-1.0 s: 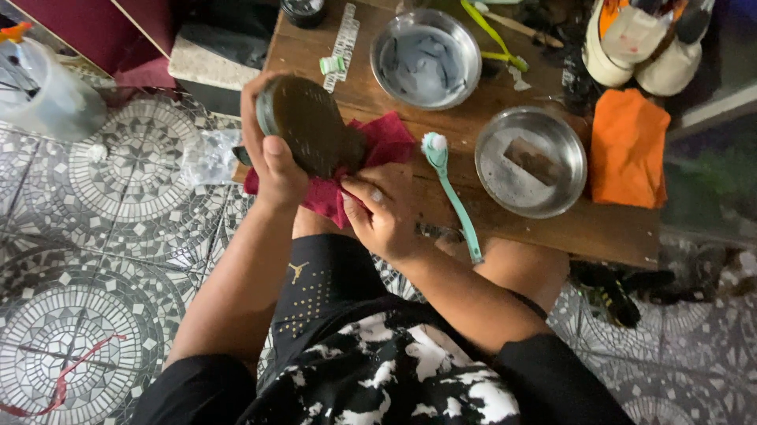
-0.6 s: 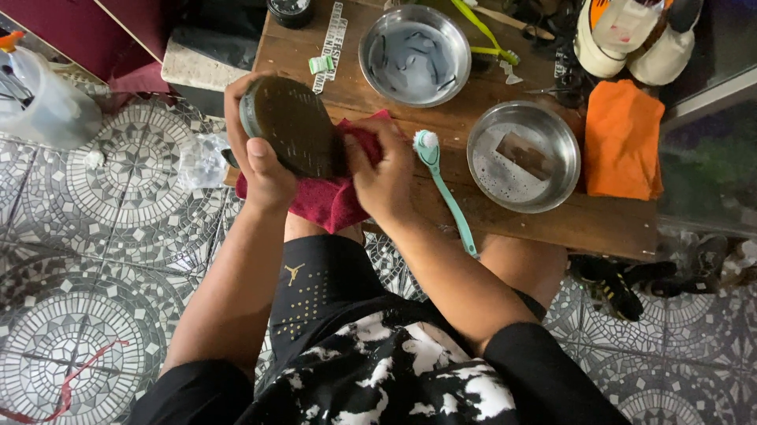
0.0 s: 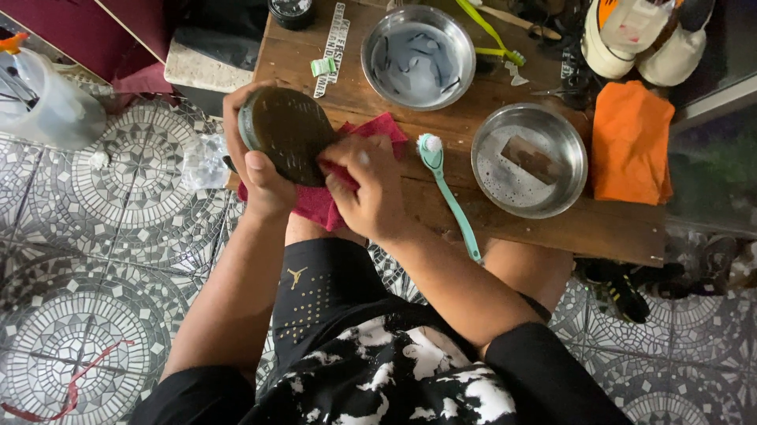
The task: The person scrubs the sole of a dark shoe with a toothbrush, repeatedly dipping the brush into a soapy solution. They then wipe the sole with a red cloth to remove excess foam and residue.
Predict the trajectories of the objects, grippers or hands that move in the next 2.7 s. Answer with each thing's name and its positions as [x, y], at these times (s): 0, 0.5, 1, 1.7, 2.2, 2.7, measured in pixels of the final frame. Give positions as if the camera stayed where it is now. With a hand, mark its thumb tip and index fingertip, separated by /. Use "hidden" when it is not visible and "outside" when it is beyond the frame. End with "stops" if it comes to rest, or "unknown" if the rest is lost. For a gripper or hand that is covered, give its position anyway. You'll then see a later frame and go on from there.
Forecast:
dark shoe with brown sole: [287, 135] [286, 136] [292, 138] [294, 135] [301, 133] [309, 141]
red cloth: [323, 191] [318, 196] [317, 197] [352, 147] [360, 182] [360, 182]
left hand: [255, 157]/[268, 93] [260, 168]/[267, 93] [270, 178]/[269, 94] [276, 184]/[274, 97] [271, 153]/[277, 85] [275, 165]/[285, 94]
right hand: [328, 168]/[322, 161] [318, 167]/[310, 159] [320, 179]/[317, 172] [314, 205]/[302, 180] [365, 250]/[349, 235] [380, 223]/[373, 193]

